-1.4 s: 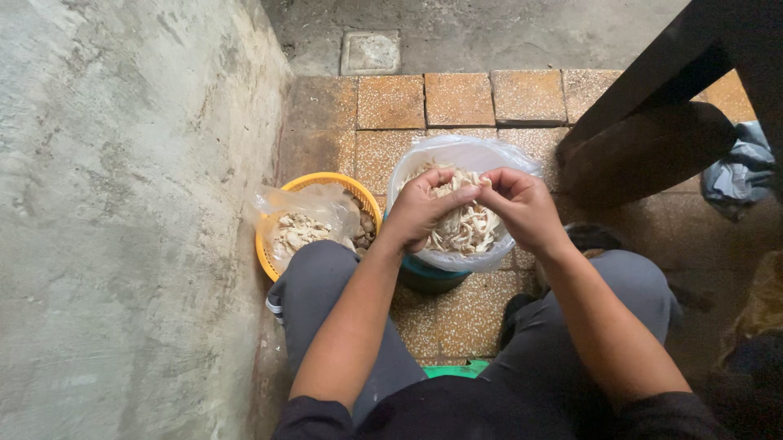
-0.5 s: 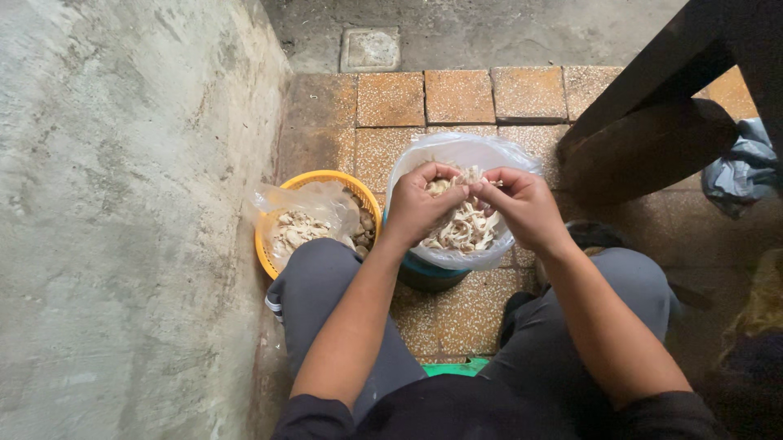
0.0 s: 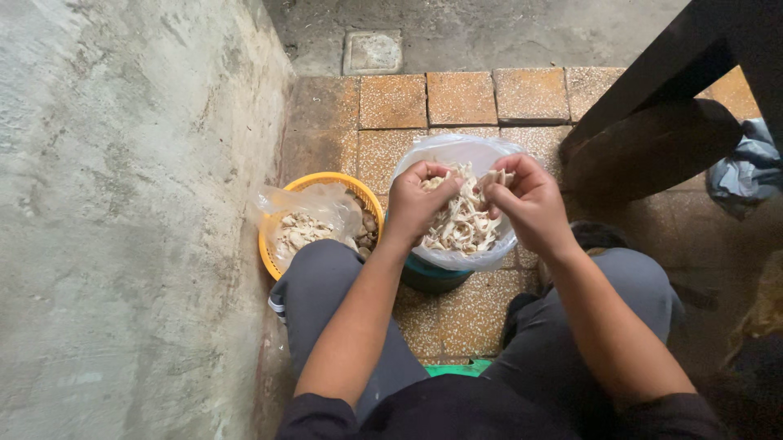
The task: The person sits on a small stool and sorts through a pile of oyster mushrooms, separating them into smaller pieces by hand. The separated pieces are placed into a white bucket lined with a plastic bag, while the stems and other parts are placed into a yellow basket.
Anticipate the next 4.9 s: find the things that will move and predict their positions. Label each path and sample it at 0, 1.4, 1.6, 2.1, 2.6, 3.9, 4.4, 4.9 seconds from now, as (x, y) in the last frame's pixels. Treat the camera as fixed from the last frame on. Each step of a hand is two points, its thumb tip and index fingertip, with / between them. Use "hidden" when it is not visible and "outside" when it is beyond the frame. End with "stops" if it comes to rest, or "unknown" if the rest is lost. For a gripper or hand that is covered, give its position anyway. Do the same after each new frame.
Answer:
left hand: (458, 181)/(452, 178) (459, 186)/(457, 178) (462, 191)/(463, 179) (464, 200)/(456, 165) (446, 182)/(445, 148) (445, 175)/(441, 171) (448, 183)/(446, 175) (431, 188)/(432, 151)
right hand: (489, 186)/(490, 178) (482, 187)/(476, 172) (473, 190)/(469, 190) (495, 176)/(495, 163) (496, 170)/(488, 162) (505, 168)/(496, 154) (479, 183)/(480, 186) (457, 202)/(461, 190)

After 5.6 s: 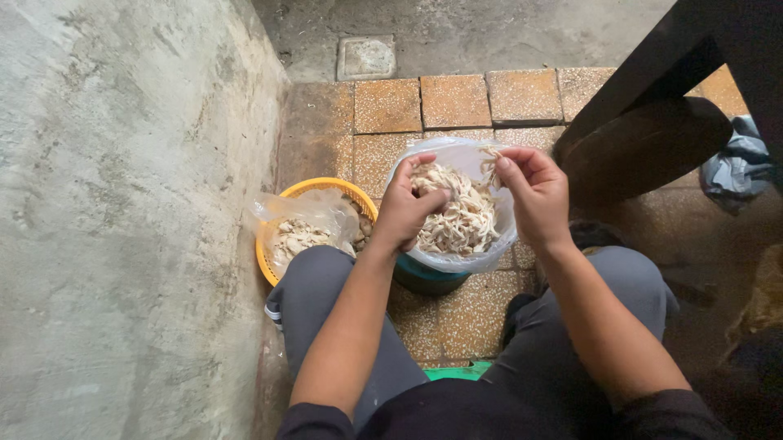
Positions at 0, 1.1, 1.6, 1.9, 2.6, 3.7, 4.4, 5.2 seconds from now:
pale oyster mushroom piece: (427, 182) (450, 181) (440, 185) (440, 189) (420, 179) (450, 185) stops
left hand: (447, 192)/(436, 163) (449, 187)/(448, 172) (448, 190)/(444, 181) (457, 198)/(448, 182) (435, 185)/(424, 168) (449, 202)/(450, 176) stops
right hand: (502, 161)/(500, 152) (469, 190)/(466, 191) (464, 196)/(461, 189) (465, 198)/(461, 197) (499, 175)/(501, 165) (457, 202)/(455, 190) (463, 201)/(466, 196) (464, 198)/(461, 196)

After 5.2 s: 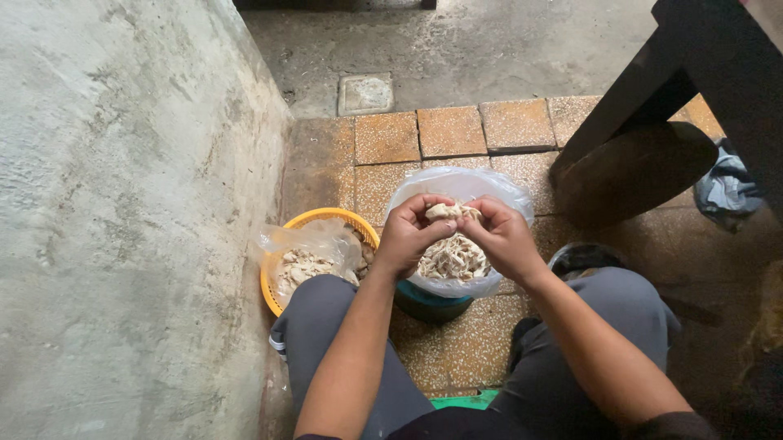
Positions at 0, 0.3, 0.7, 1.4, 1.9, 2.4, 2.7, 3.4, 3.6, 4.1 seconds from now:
pale oyster mushroom piece: (450, 213) (429, 203) (441, 214) (426, 205) (439, 212) (438, 211) (421, 206) (421, 196) (444, 203) (448, 204)
left hand: (450, 223)/(450, 202) (438, 211)/(436, 193) (453, 221)/(450, 205) (439, 209)/(433, 197) (445, 222)/(446, 198) (435, 217)/(436, 200) (427, 209)/(427, 186) (423, 202)/(422, 189) (440, 213)/(440, 200) (444, 213)/(444, 199)
right hand: (461, 220)/(458, 217) (480, 202)/(479, 191) (460, 217)/(459, 193) (466, 212)/(463, 216) (450, 228)/(455, 216) (452, 221)/(455, 221) (471, 214)/(460, 196) (462, 212)/(461, 199) (456, 217)/(455, 207) (455, 216)/(458, 207)

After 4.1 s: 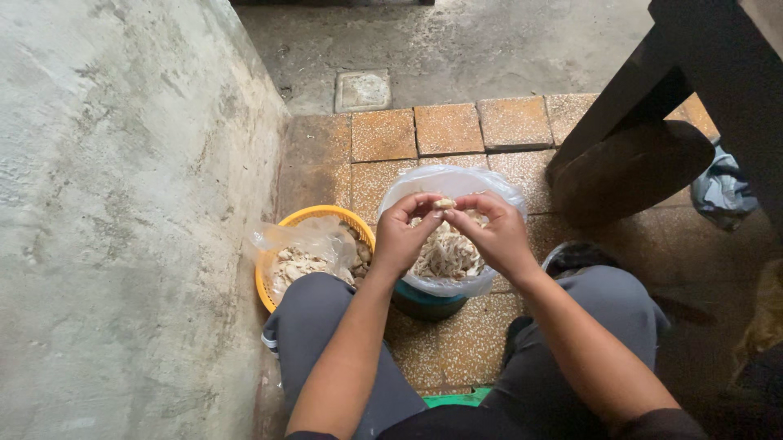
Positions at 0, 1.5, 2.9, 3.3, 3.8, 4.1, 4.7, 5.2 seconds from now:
pale oyster mushroom chunk: hidden hidden hidden hidden hidden hidden (291, 246) (445, 215)
left hand: (440, 213)/(440, 199) (441, 206)/(446, 200) (429, 204)/(431, 192) (220, 234)/(217, 222) (295, 261)/(294, 252) (310, 267)/(305, 262) (293, 264)/(289, 236) (447, 233)/(449, 207)
right hand: (451, 216)/(453, 207) (459, 213)/(456, 205) (441, 263)/(433, 237) (465, 197)/(454, 188) (466, 219)/(458, 205) (458, 224)/(448, 214) (448, 227)/(444, 223) (459, 225)/(449, 216)

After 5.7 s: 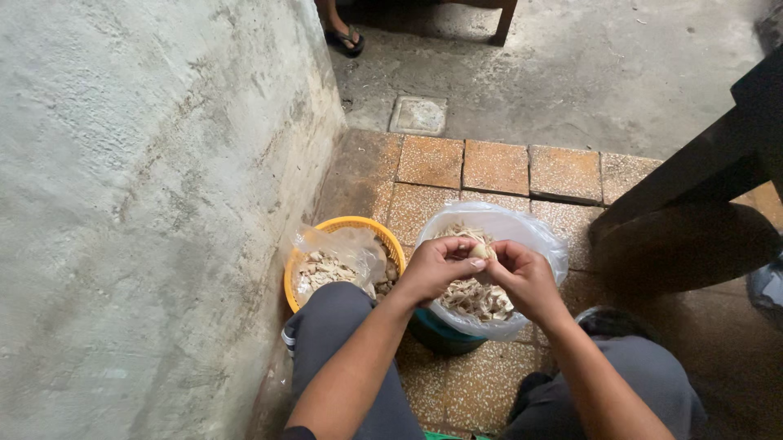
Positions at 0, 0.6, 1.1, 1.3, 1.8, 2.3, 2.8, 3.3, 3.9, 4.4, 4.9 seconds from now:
pale oyster mushroom chunk: (481, 251) (446, 243) (456, 244) (454, 234) (480, 244) (472, 237) (479, 249) (479, 243) (462, 240) (475, 244) (459, 247)
left hand: (481, 263)/(484, 249) (461, 250)/(460, 228) (470, 244)/(469, 246) (460, 239)/(464, 237) (487, 255)/(487, 246) (479, 248)/(485, 239) (485, 259)/(483, 254) (479, 256)/(480, 249) (469, 243)/(472, 231) (482, 256)/(485, 253) (470, 251)/(470, 247)
right hand: (487, 259)/(481, 255) (497, 248)/(493, 239) (496, 258)/(498, 225) (509, 248)/(499, 241) (498, 250)/(492, 249) (500, 249)/(502, 222) (490, 256)/(493, 228) (492, 257)/(486, 254) (500, 252)/(495, 250) (495, 254)/(488, 255) (520, 239)/(526, 238)

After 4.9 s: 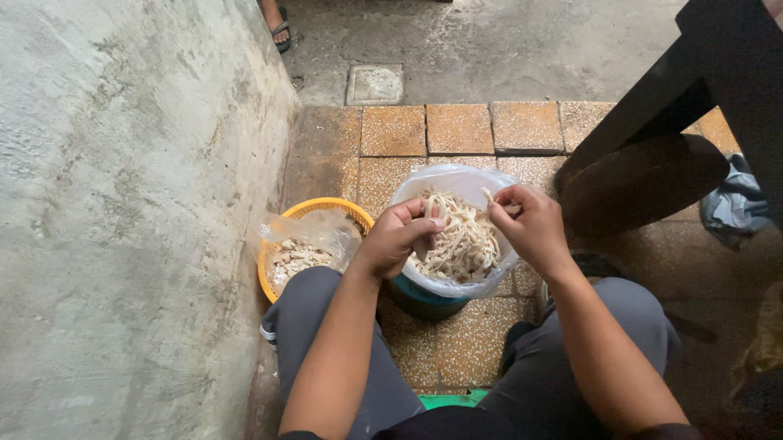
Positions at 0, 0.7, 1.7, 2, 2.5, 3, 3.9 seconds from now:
pale oyster mushroom chunk: (431, 220) (448, 213) (412, 213) (462, 215) (457, 220) (422, 199) (458, 213)
left hand: (442, 223)/(443, 219) (450, 226)/(446, 192) (405, 193)/(419, 178) (462, 219)/(466, 213) (458, 222)/(461, 221) (428, 198)/(429, 190) (464, 222)/(466, 214)
right hand: (491, 204)/(498, 202) (471, 220)/(469, 217) (493, 203)/(484, 200) (479, 219)/(480, 182) (470, 224)/(481, 191) (486, 214)/(482, 202) (476, 223)/(474, 222)

